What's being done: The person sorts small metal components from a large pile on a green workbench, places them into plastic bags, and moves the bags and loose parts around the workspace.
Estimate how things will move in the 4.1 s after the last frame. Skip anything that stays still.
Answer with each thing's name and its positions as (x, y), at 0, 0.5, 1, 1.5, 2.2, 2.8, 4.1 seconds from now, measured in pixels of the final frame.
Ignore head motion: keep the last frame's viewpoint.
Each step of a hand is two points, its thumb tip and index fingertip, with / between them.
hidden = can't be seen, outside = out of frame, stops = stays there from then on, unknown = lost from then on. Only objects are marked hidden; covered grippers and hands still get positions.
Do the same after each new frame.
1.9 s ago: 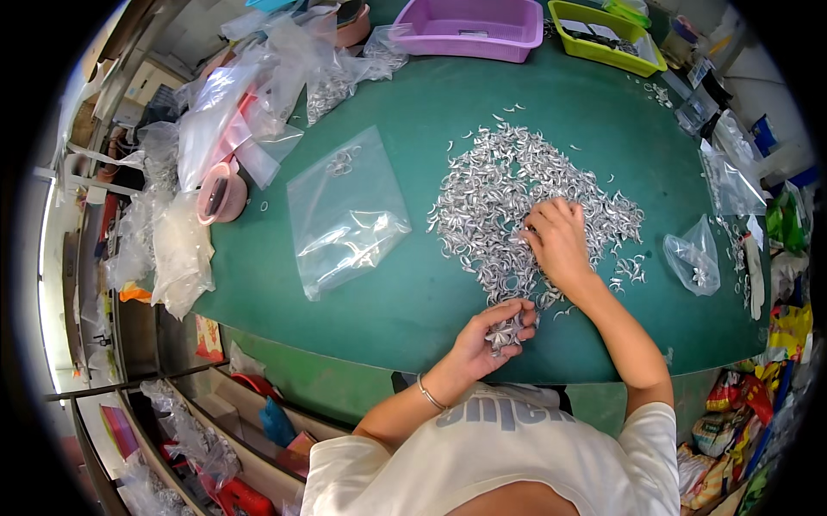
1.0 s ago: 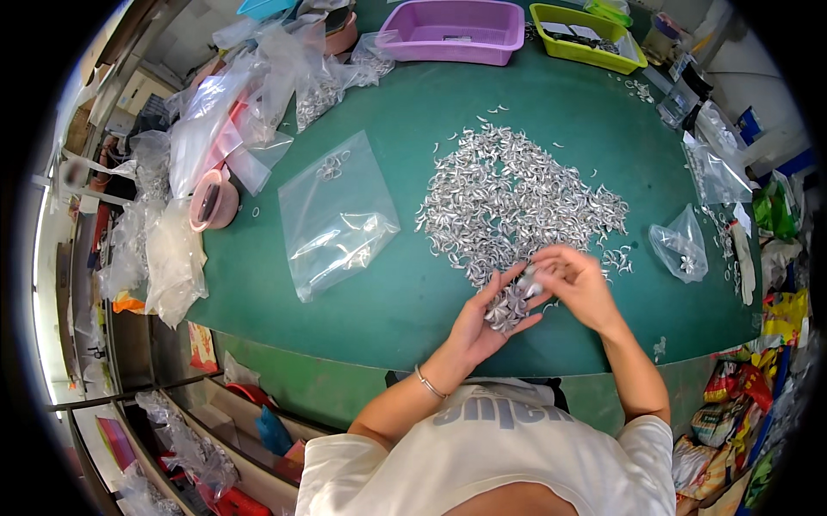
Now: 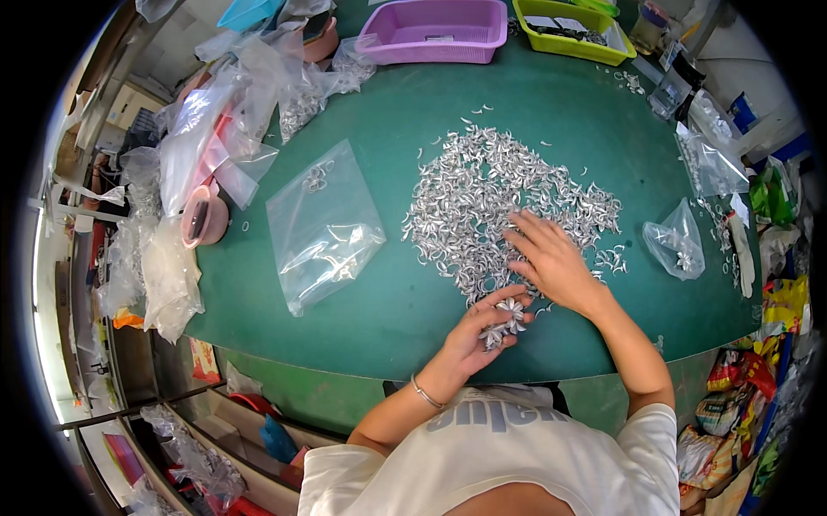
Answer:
handful of silver metal parts: (504, 324) (509, 330) (508, 331) (507, 332) (506, 334) (518, 346) (654, 277)
left hand: (509, 315)/(523, 289) (517, 313)/(527, 295) (518, 315)/(531, 296) (516, 317)/(528, 297) (513, 316)/(528, 298) (526, 321)/(535, 311) (644, 246)/(659, 226)
right hand: (514, 265)/(511, 236) (533, 208)/(534, 205) (541, 201)/(539, 198) (524, 197)/(525, 191) (618, 363)/(611, 353) (533, 271)/(540, 230) (672, 266)/(668, 247)

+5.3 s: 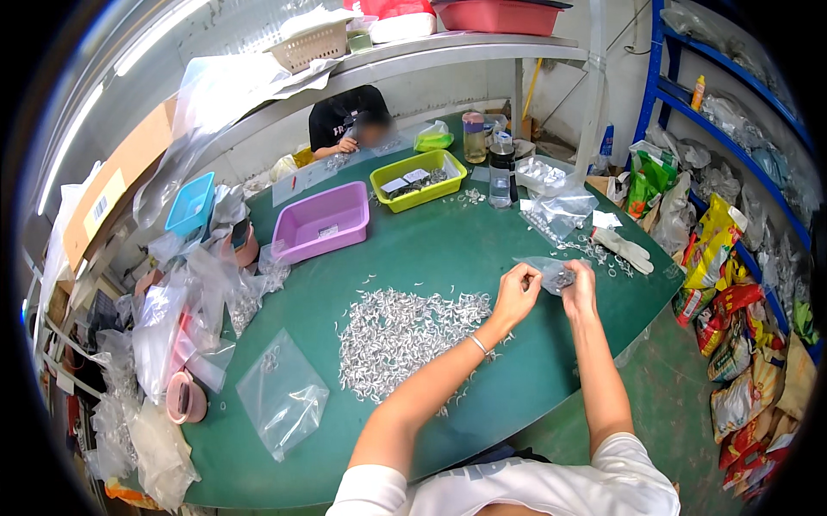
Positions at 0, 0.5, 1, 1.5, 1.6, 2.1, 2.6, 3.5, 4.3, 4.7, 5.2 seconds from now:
small clear plastic bag of metal parts: (549, 273) (563, 260) (553, 275) (560, 276) (553, 287) (554, 295) stops
white work glove: (623, 249) (623, 249) (623, 249) (623, 249) (623, 249) (623, 249) (623, 249) (623, 249) (647, 221) (498, 340) (507, 334)
handful of silver metal parts: (563, 276) (555, 285) (545, 295) hidden hidden hidden hidden hidden hidden hidden hidden
left hand: (538, 276)/(537, 280) (543, 253)/(539, 255) (524, 226)/(524, 229) (520, 258)/(516, 256) (496, 292)/(494, 275) (423, 313)/(430, 309) (431, 337)/(436, 327) (464, 323)/(456, 308) (481, 372)/(477, 353) (468, 373)/(466, 360) (464, 375)/(464, 363)
right hand: (564, 265)/(563, 260) (565, 262)/(577, 254) (585, 258)/(586, 261) (581, 288)/(579, 286) (569, 305)/(569, 302) (496, 324)/(493, 309) (483, 384)/(469, 374) (497, 373)/(494, 364) (646, 237)/(653, 232) (509, 342)/(500, 331) (519, 336)/(511, 324)

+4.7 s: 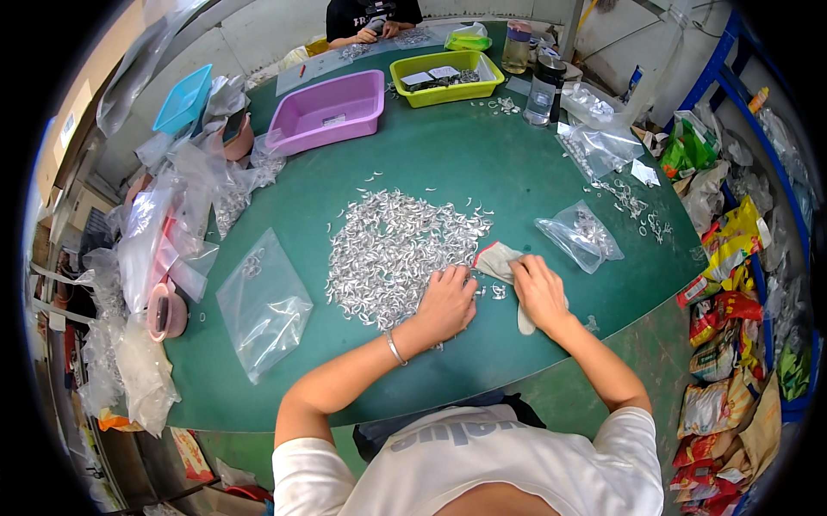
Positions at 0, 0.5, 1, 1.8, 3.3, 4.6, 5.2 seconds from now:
white work glove: (512, 273) (522, 268) (556, 303) (664, 216) stops
small bunch of silver metal flowers: hidden hidden hidden hidden (474, 274) (579, 265) (586, 281)
left hand: (470, 302)/(472, 288) (466, 304)/(469, 290) (464, 305)/(467, 290) (464, 259)/(458, 235) (407, 286)/(406, 257) (466, 326)/(478, 302) (509, 316)/(521, 284)
right hand: (522, 278)/(516, 263) (533, 272)/(527, 256) (569, 294)/(560, 280) (547, 231)/(542, 212) (475, 257)/(457, 250) (586, 256)/(579, 244) (597, 273)/(592, 264)

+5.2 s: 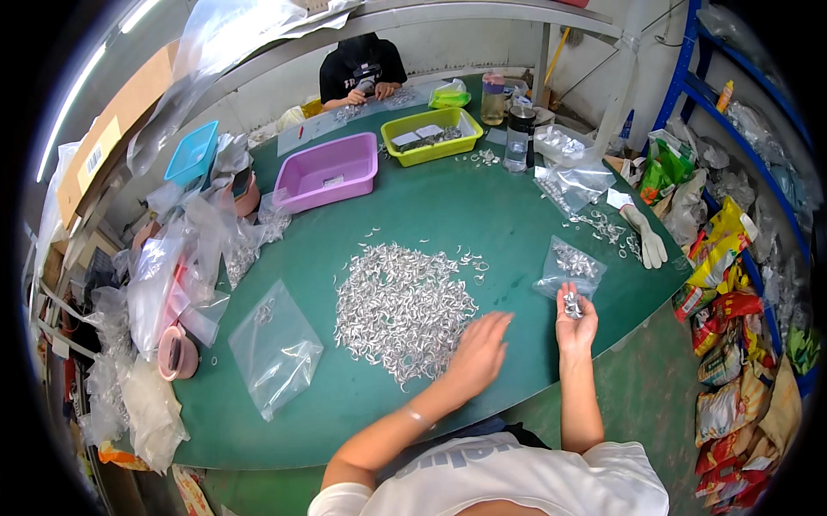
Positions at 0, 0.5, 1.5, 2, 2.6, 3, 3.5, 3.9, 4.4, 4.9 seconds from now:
left hand: (502, 345)/(509, 314) (565, 282)/(566, 275) (291, 355)/(276, 340) (376, 509)/(366, 506) outside (397, 496)/(397, 498) (343, 423)/(334, 415) (362, 341)/(354, 324) (349, 349)/(341, 333) (358, 347)/(349, 330)
right hand: (581, 297)/(576, 290) (596, 283)/(587, 266) (475, 343)/(471, 322) (545, 414)/(549, 421) (538, 430)/(540, 433) (519, 413)/(524, 408) (474, 420)/(468, 411) (442, 362)/(425, 348) (476, 307)/(470, 291) (466, 338)/(468, 305)

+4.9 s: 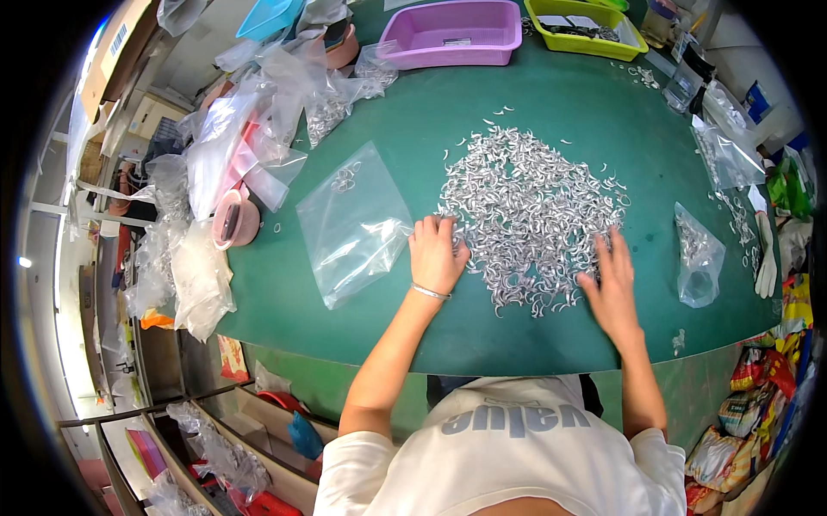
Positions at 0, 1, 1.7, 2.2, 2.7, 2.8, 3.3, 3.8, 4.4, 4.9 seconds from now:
flower-shaped metal piece: hidden (549, 272) (697, 281) hidden hidden hidden hidden hidden hidden hidden
small curved metal piece: hidden hidden hidden hidden (579, 300) (582, 302) (592, 306) (723, 292) (735, 284) hidden
left hand: (457, 242)/(452, 221) (535, 275)/(535, 252) (533, 265)/(532, 256) (541, 286)/(547, 283) (567, 308)/(574, 300) (571, 312)/(577, 298) (579, 312)/(587, 296) (557, 284)/(566, 252) (529, 290)/(533, 283) (490, 277)/(496, 262)
right hand: (581, 276)/(597, 240) (557, 286)/(558, 273) (696, 283)/(700, 278) (639, 292)/(647, 270) (586, 302)/(583, 291) (588, 304)/(586, 292) (597, 308)/(598, 298) (721, 297)/(722, 291) (732, 282)/(736, 275) (614, 251)/(618, 245)

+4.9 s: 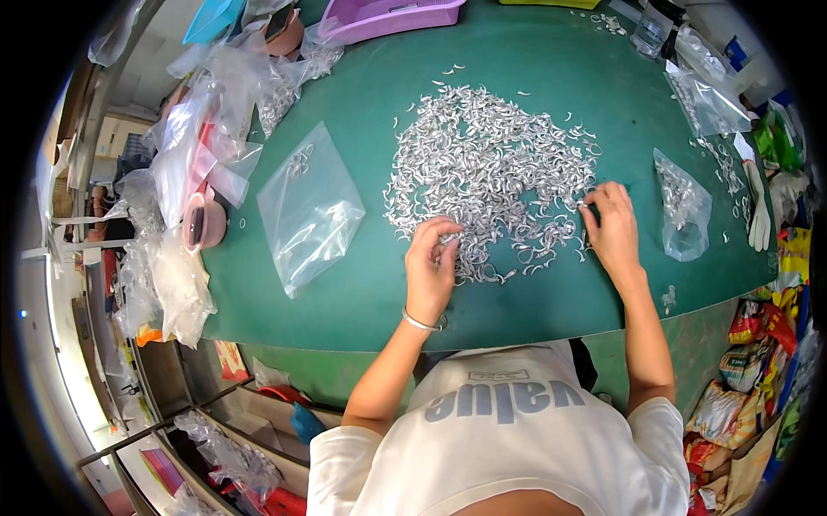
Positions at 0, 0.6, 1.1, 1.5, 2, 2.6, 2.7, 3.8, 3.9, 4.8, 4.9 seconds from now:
silver metal ring: hidden hidden (554, 214) (544, 229) hidden hidden hidden hidden (509, 193) hidden hidden
left hand: (455, 243)/(458, 228) (483, 209)/(482, 193) (497, 209)/(495, 202) (506, 236)/(507, 228) (513, 249)/(527, 227) (506, 157)/(500, 122) (499, 179)/(501, 143) (467, 184)/(481, 182) (472, 192)/(489, 190) (414, 112)/(408, 102) (418, 113)/(412, 106)
right hand: (589, 205)/(593, 198) (570, 199)/(554, 191) (567, 203)/(541, 192) (557, 225)/(530, 207) (545, 231)/(527, 216) (543, 133)/(527, 113) (542, 157)/(521, 135) (513, 189)/(494, 182) (503, 199)/(488, 180) (537, 167)/(526, 176) (541, 166)/(531, 178)

